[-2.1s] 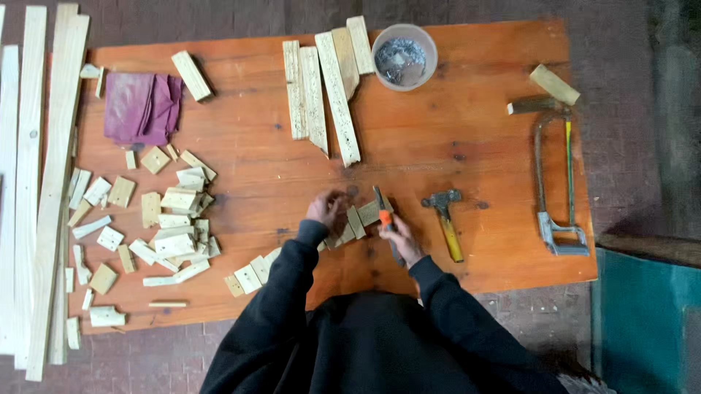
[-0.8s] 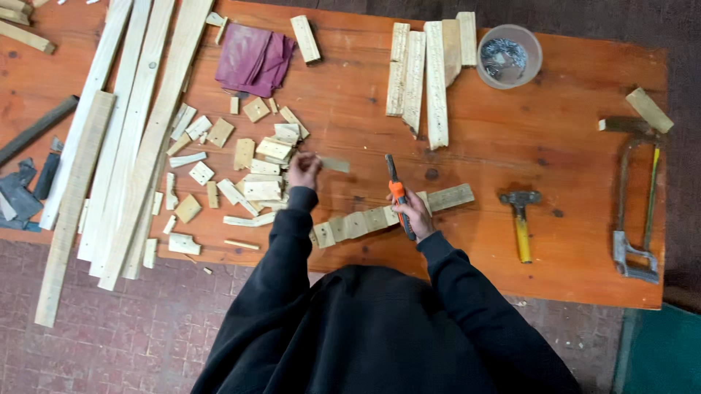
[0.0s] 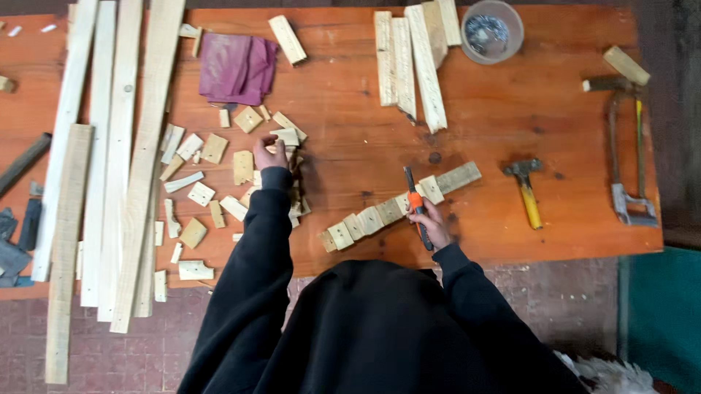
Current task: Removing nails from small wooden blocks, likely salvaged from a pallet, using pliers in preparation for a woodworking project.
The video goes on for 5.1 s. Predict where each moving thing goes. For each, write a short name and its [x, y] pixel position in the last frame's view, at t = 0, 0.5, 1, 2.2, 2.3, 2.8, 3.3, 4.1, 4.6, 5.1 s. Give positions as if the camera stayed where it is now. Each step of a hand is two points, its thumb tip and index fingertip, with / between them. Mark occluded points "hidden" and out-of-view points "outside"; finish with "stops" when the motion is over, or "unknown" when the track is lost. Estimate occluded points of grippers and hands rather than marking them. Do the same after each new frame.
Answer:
orange-handled pliers: [416, 205] [448, 218] [443, 209] [444, 206] [444, 206] [449, 205] [455, 203] [450, 187] [506, 142] [517, 129]
small metal nail: hidden hidden [426, 188] [427, 186] [426, 187] [428, 187] [438, 172] [429, 161] [453, 120] [466, 69]
left hand: [279, 141]/[274, 138] [399, 202]/[400, 192] [426, 209]/[412, 183] [429, 207]/[410, 195] [429, 208]/[411, 195] [424, 210]/[410, 195] [430, 198]/[414, 182] [432, 166]/[430, 170] [462, 118]/[460, 121] [481, 68]/[478, 71]
right hand: [408, 216]/[410, 209] [435, 236]/[447, 220] [442, 232]/[446, 216] [449, 228]/[456, 204] [449, 228]/[457, 202] [447, 222]/[459, 205] [450, 219]/[453, 210] [445, 198]/[452, 190] [500, 148]/[495, 142] [512, 133]/[504, 131]

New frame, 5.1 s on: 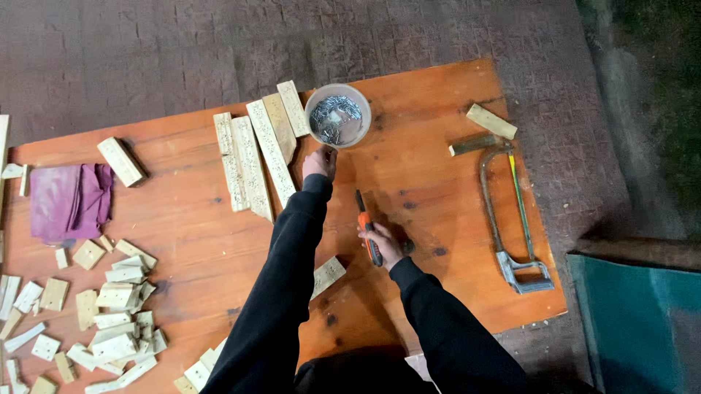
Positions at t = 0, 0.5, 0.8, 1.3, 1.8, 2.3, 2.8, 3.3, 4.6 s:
orange-handled pliers: [366, 224] [363, 229] [354, 254] [322, 307] [307, 317] [257, 317] [217, 328] [235, 330] [287, 338]
small wooden block: [298, 296] [298, 296] [298, 296] [298, 296] [302, 294] [252, 299] [137, 285] [129, 270] [111, 284]
left hand: [335, 152]/[335, 154] [332, 166]/[334, 164] [306, 226]/[309, 225] [290, 275]/[294, 270] [293, 283]/[294, 276] [240, 293]/[238, 284] [132, 280]/[123, 272] [117, 266]/[108, 261] [283, 327]/[270, 307]
right hand: [356, 234]/[358, 224] [357, 239]/[356, 231] [346, 264]/[347, 259] [309, 316]/[310, 316] [296, 329]/[294, 334] [246, 333]/[251, 334] [205, 347]/[207, 348] [220, 350]/[226, 346] [284, 366]/[301, 358]

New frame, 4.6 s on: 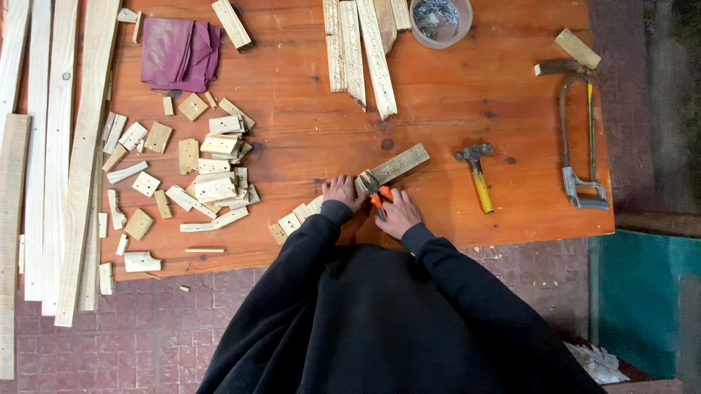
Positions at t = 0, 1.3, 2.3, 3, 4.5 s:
left hand: [367, 195]/[354, 179] [366, 194]/[353, 184] [375, 201]/[359, 162] [368, 198]/[355, 180] [380, 197]/[357, 173]
right hand: [374, 218]/[388, 216] [376, 217]/[391, 199] [385, 213]/[394, 195] [380, 215]/[395, 190] [391, 208]/[397, 181]

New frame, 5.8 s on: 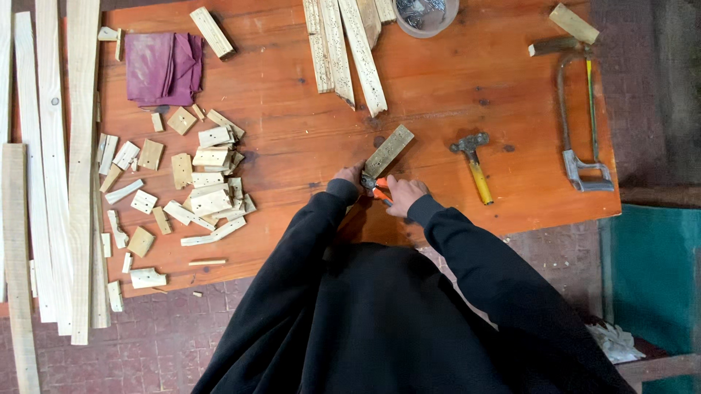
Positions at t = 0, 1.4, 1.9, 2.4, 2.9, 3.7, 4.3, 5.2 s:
orange-handled pliers: [380, 190] [379, 190] [377, 188] [391, 192] [384, 182] [440, 117] [451, 118] [398, 168]
small metal nail: [364, 178] [360, 170] [360, 169] [366, 164] [366, 156] [400, 83] [412, 28] hidden
left hand: [372, 192]/[367, 160] [370, 186]/[369, 165] [367, 189]/[366, 168] [374, 183]/[365, 160] [370, 163]/[367, 163] [401, 80]/[402, 86] [414, 36]/[415, 29] [357, 157]/[359, 155]
right hand: [387, 210]/[393, 182] [379, 212]/[389, 188] [374, 210]/[387, 189] [388, 210]/[395, 207] [380, 197]/[388, 174] [433, 124]/[433, 111] [446, 125]/[443, 115] [388, 177]/[384, 179]

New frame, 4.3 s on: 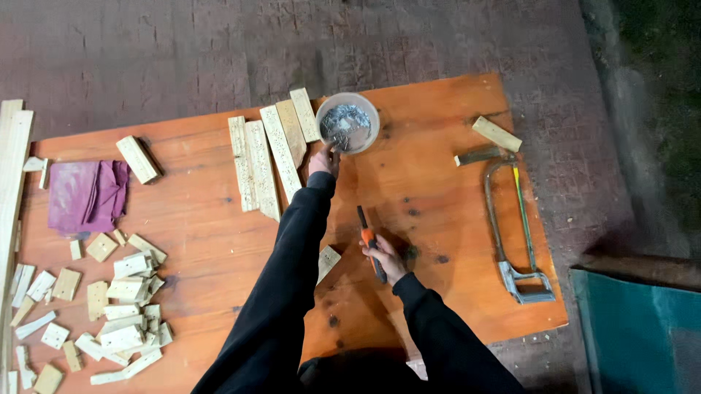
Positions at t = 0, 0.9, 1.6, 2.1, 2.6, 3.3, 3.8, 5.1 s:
orange-handled pliers: [369, 240] [314, 296] [249, 316] [216, 339] [274, 333] [282, 338] [282, 331] [283, 328]
small wooden block: [293, 293] [293, 293] [240, 306] [128, 278] [111, 294] stops
left hand: [336, 152]/[337, 144] [280, 275]/[285, 270] [229, 296]/[236, 291] [120, 269]/[121, 263] [122, 271]/[121, 266] [270, 342]/[254, 319] [265, 332]/[252, 305] [265, 315]/[259, 306]
right hand: [361, 250]/[363, 234] [302, 308]/[301, 307] [237, 330]/[236, 333] [200, 363]/[206, 359] [260, 348]/[266, 341] [278, 366]/[291, 348] [277, 362]/[292, 340] [276, 353]/[290, 341]

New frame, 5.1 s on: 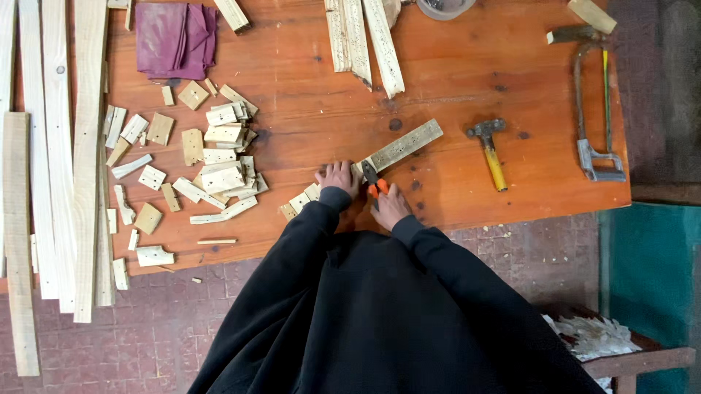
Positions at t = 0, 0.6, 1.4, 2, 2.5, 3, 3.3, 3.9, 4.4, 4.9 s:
right hand: [371, 206]/[380, 200] [366, 207]/[376, 193] [369, 214]/[376, 190] [396, 203]/[389, 181] [389, 207]/[383, 184] [362, 212]/[374, 186] [363, 210]/[371, 185] [368, 210]/[380, 194] [366, 205]/[384, 191] [374, 191]/[385, 198]

